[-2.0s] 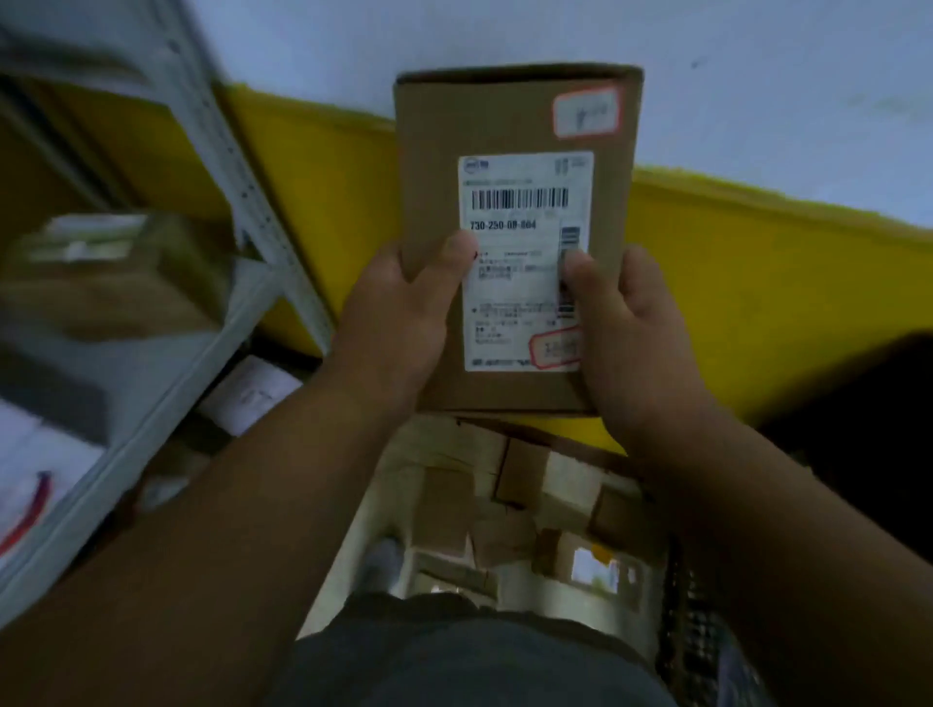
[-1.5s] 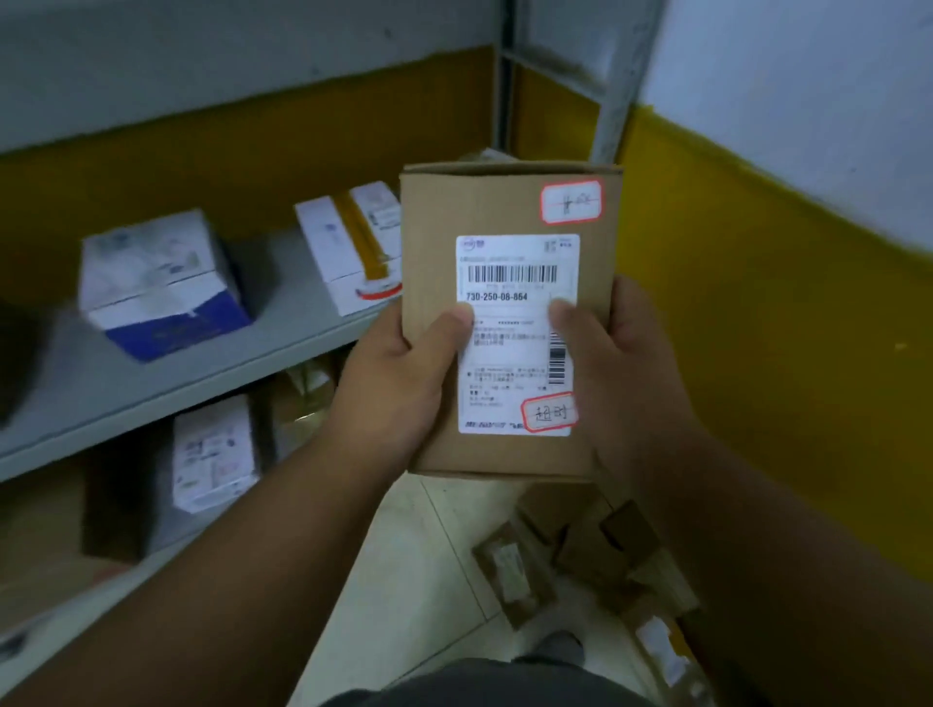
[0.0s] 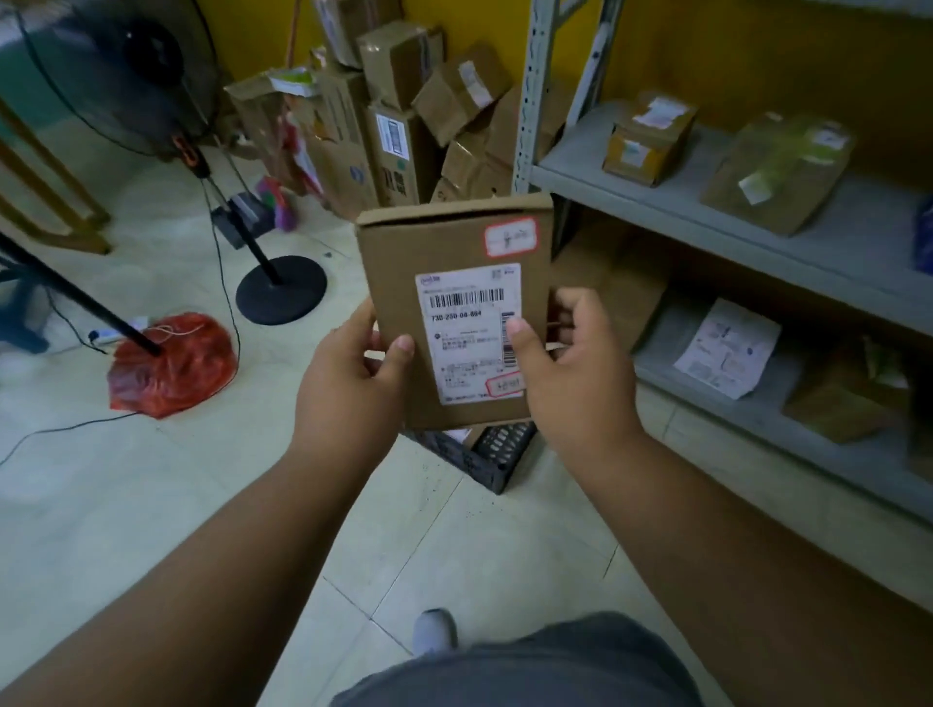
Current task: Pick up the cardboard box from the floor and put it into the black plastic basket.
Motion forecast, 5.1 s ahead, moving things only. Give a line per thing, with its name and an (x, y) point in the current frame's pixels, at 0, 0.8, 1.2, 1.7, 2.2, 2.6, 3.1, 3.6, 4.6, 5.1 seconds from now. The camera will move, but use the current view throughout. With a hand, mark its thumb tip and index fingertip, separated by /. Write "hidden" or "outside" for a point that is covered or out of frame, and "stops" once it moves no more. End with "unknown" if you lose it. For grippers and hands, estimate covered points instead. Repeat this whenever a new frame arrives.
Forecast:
flat cardboard box with white label and two red stickers: (461, 312) (468, 183) (461, 249) (473, 384) (463, 417) (462, 416) (463, 416) (463, 334) hidden hidden
left hand: (405, 332)/(420, 292) (426, 212)/(433, 175) (428, 250)/(445, 238) (456, 375)/(459, 382) (449, 415)/(444, 416) (454, 401)/(457, 397) (442, 407)/(450, 400) (463, 324)/(474, 323) (924, 575)/outside outside
right hand: (514, 316)/(534, 300) (501, 198)/(510, 196) (470, 268)/(476, 265) (484, 395)/(482, 395) (471, 420)/(471, 428) (471, 417)/(477, 420) (456, 416)/(466, 409) (489, 328)/(494, 318) outside outside

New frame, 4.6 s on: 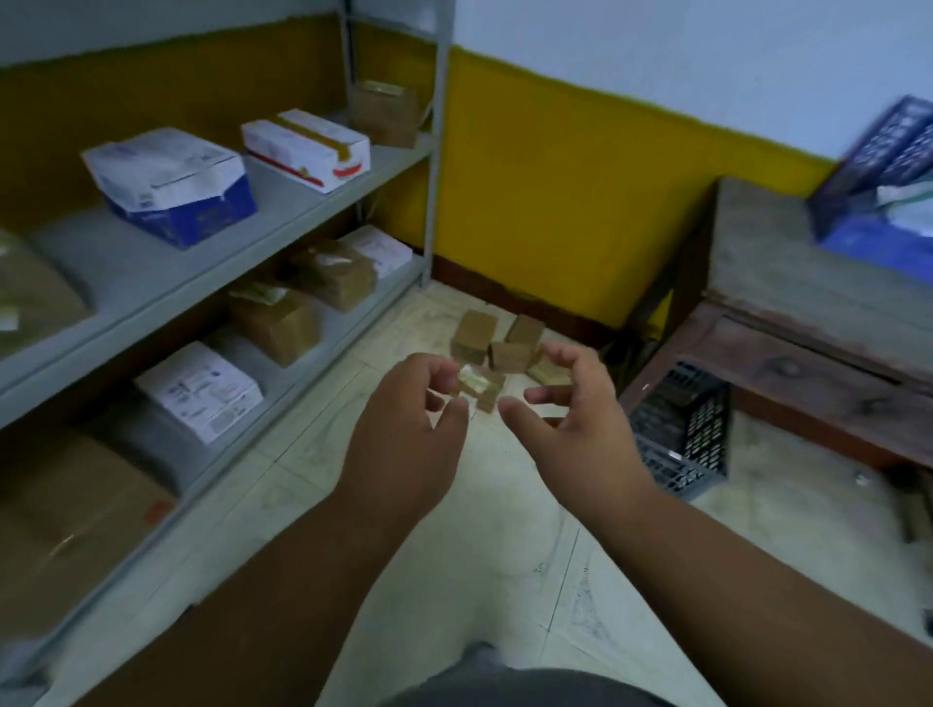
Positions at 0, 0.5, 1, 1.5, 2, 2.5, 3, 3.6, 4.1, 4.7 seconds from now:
long cardboard box with yellow tape: (548, 372) (548, 372) (548, 372) (548, 372) (548, 372) (548, 372) (569, 365) (548, 349) (542, 174) (419, 118)
left hand: (462, 395)/(461, 371) (524, 285)/(527, 269) (542, 211)/(550, 201) (527, 201)/(530, 192) (486, 286)/(489, 280) (487, 328)/(488, 326) (552, 344)/(552, 338) (538, 325)/(537, 324) (538, 162)/(532, 156) (426, 122)/(401, 117)
right hand: (501, 395)/(543, 339) (541, 285)/(566, 258) (569, 215)/(605, 205) (541, 199)/(555, 195) (495, 288)/(506, 284) (495, 328)/(500, 326) (548, 351)/(545, 356) (555, 333)/(554, 343) (551, 164)/(554, 172) (446, 117)/(449, 121)

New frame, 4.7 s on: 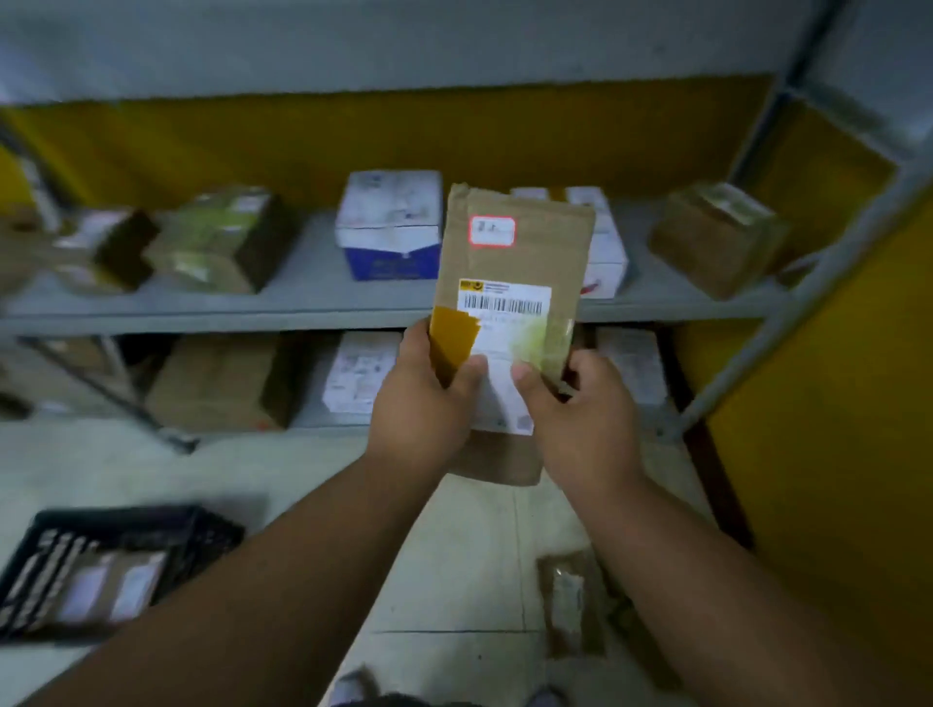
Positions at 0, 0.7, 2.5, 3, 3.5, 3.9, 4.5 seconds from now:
long cardboard box with yellow tape: (506, 328) outside (136, 560) (153, 572) (170, 566) (52, 572) (52, 572)
left hand: (475, 349)/(444, 318) outside (108, 580)/(115, 573) unknown
right hand: (516, 364)/(538, 367) outside (119, 583)/(138, 562) (137, 583)/(164, 560) (145, 592)/(162, 581) (78, 550)/(92, 535) outside

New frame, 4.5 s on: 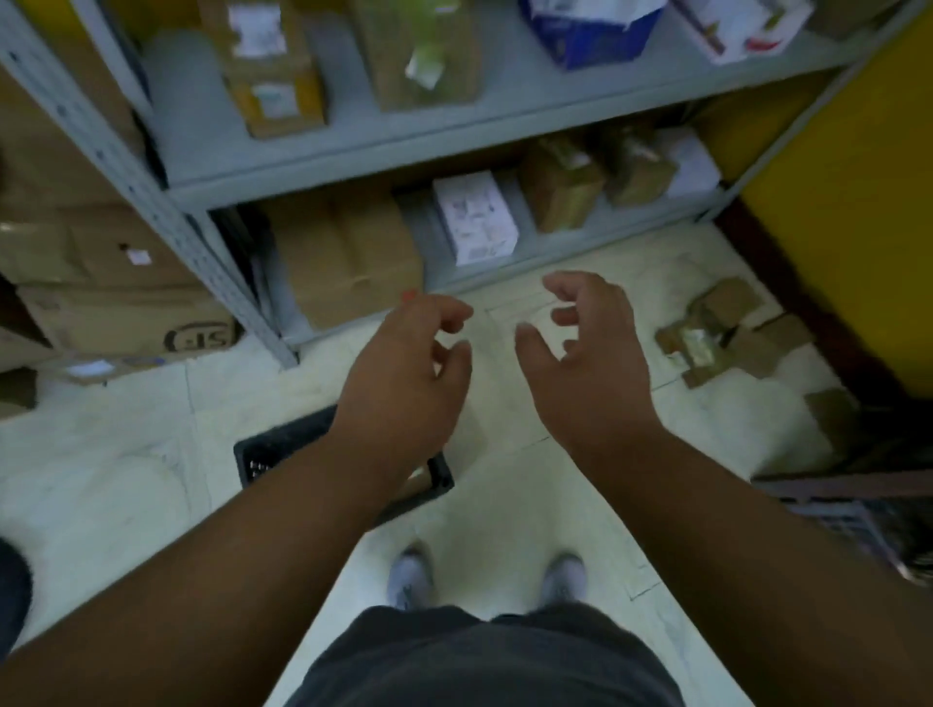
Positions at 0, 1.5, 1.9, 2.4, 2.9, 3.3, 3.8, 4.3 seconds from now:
flat cardboard box with white label and two red stickers: (784, 332) (784, 332) (784, 332) (784, 332) (788, 331) (831, 320) outside outside
left hand: (461, 339)/(470, 310) outside outside (858, 284)/(863, 282) (782, 326)/(774, 316) (841, 305)/(836, 300) outside outside
right hand: (518, 325)/(539, 276) outside outside (855, 290)/(865, 300) (781, 339)/(786, 352) (829, 326)/(822, 336) outside outside

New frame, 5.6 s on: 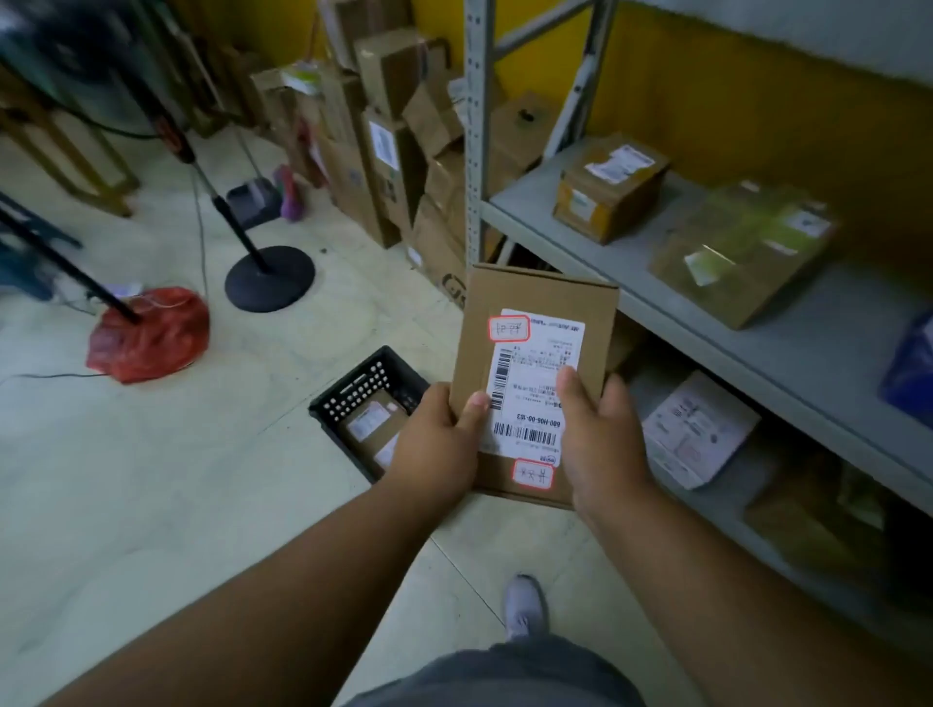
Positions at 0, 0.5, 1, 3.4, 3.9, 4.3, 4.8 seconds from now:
flat cardboard box with white label and two red stickers: (532, 383) (327, 286) (320, 255) (366, 396) hidden hidden hidden
left hand: (477, 387)/(479, 398) (283, 300)/(291, 310) (292, 260)/(284, 222) (361, 405)/(365, 404) (308, 280)/(321, 281) (198, 274)/(189, 267) outside
right hand: (566, 370)/(568, 371) (348, 274)/(354, 281) (341, 260)/(346, 284) (377, 416)/(378, 413) (312, 278)/(313, 274) (198, 290)/(182, 277) unknown

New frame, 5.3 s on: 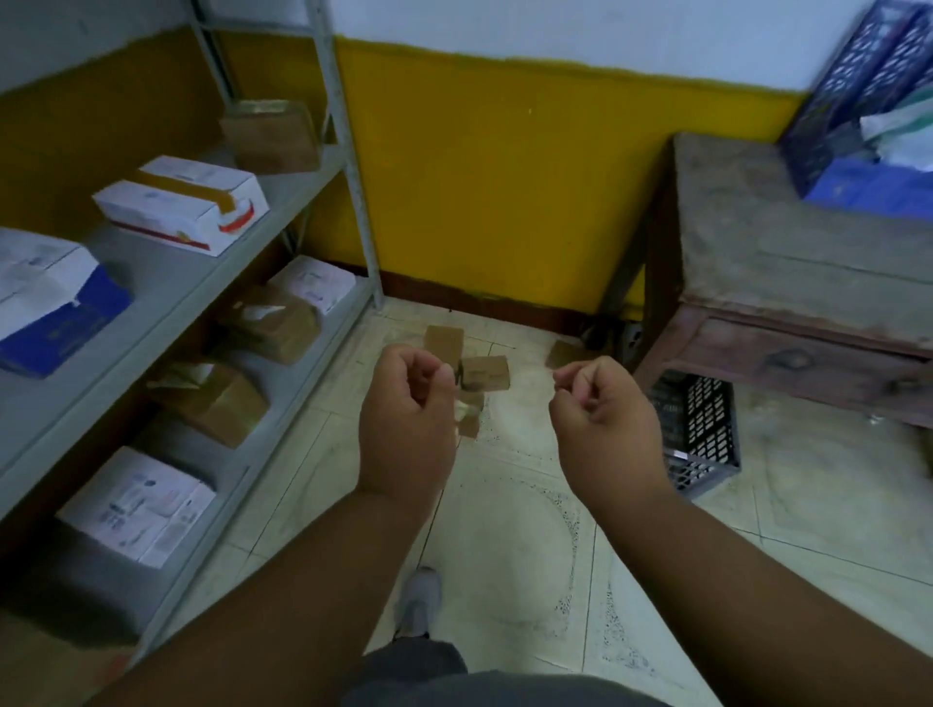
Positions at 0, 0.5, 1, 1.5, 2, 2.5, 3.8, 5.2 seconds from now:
plain flat brown cardboard box: (569, 354) (569, 354) (569, 354) (569, 354) (569, 354) (569, 354) (547, 217) (395, 107)
left hand: (442, 370)/(443, 373) (526, 247)/(527, 251) (539, 188)/(540, 187) (522, 199)/(524, 190) (534, 314)/(536, 310) (533, 355)/(540, 350) (524, 194)/(517, 179) (360, 76)/(397, 84)
right hand: (561, 402)/(575, 412) (579, 295)/(584, 288) (554, 195)/(578, 180) (529, 221)/(549, 215) (539, 322)/(552, 319) (547, 362)/(561, 356) (567, 198)/(578, 219) (411, 93)/(402, 109)

